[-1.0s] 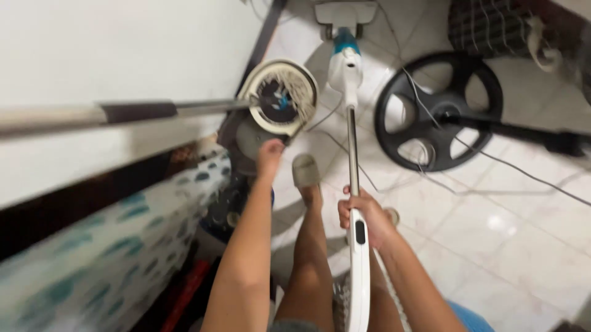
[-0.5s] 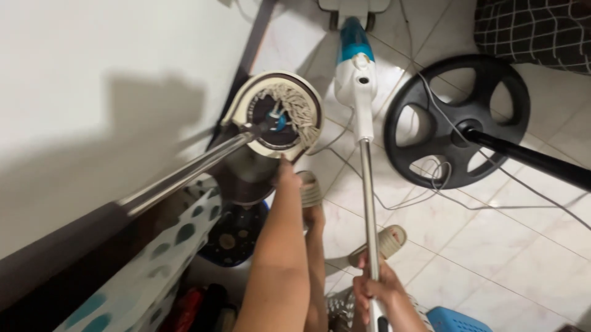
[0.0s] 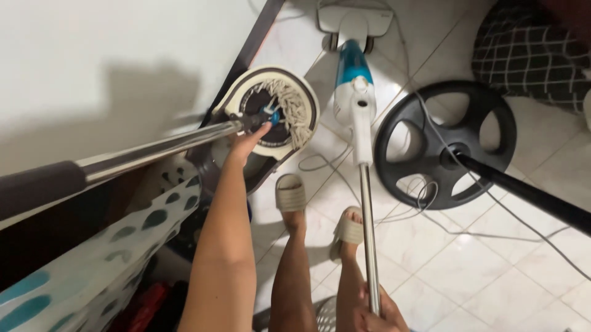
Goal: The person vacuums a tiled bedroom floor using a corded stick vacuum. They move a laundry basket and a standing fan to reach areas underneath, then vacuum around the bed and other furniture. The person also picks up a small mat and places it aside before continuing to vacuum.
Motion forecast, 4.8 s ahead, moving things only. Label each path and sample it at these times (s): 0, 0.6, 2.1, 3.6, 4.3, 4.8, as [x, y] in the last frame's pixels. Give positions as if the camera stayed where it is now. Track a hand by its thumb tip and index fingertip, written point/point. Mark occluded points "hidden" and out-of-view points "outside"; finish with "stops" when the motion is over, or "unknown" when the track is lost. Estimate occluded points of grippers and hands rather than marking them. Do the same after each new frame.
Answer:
white and teal stick vacuum: [360, 115] [359, 103] [367, 106] [315, 86] [295, 110] [219, 184]
brown and cream spin mop bucket: [256, 132] [256, 132] [261, 134] [255, 150] [236, 167] [188, 288]
spin mop with steel handle: [185, 142] [179, 133] [268, 194] [286, 223] [269, 250] outside
left hand: [267, 127]/[246, 114] [242, 124]/[224, 110] [268, 138]/[265, 146] [267, 157]/[255, 158] [289, 189]/[258, 162] [270, 256]/[262, 252]
right hand: [365, 314]/[360, 292] [360, 283]/[358, 267] [385, 277]/[385, 281] [373, 251]/[375, 243] [408, 272]/[405, 255] [322, 255]/[314, 247]

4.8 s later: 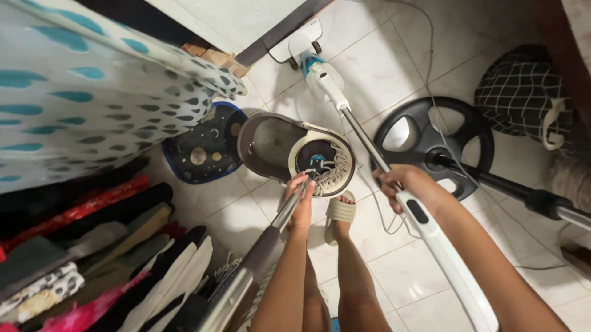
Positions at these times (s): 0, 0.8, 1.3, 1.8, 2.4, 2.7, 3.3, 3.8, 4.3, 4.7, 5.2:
white and teal stick vacuum: [334, 94] [333, 104] [307, 87] [363, 118] [362, 68] [392, 104] [387, 87] [374, 97] [385, 95] [391, 103] [393, 101]
spin mop with steel handle: [282, 219] [289, 222] [287, 222] [284, 216] [278, 211] [282, 205] [276, 200] [308, 233] [308, 205] [305, 190] [298, 222]
left hand: [313, 183]/[307, 178] [320, 177]/[316, 175] [322, 180]/[318, 176] [321, 179]/[319, 173] [320, 174]/[318, 169] [322, 171]/[320, 166] [323, 175]/[320, 174] [343, 196]/[345, 186] [346, 188]/[351, 188] [351, 187]/[351, 178] [348, 203]/[347, 185]
right hand: [385, 182]/[376, 178] [394, 218]/[385, 203] [347, 170]/[348, 174] [415, 234]/[402, 225] [403, 169]/[397, 170] [442, 224]/[435, 202] [390, 217]/[386, 208] [354, 223]/[357, 212] [355, 205]/[356, 207] [358, 213]/[339, 219] [361, 197]/[343, 201]

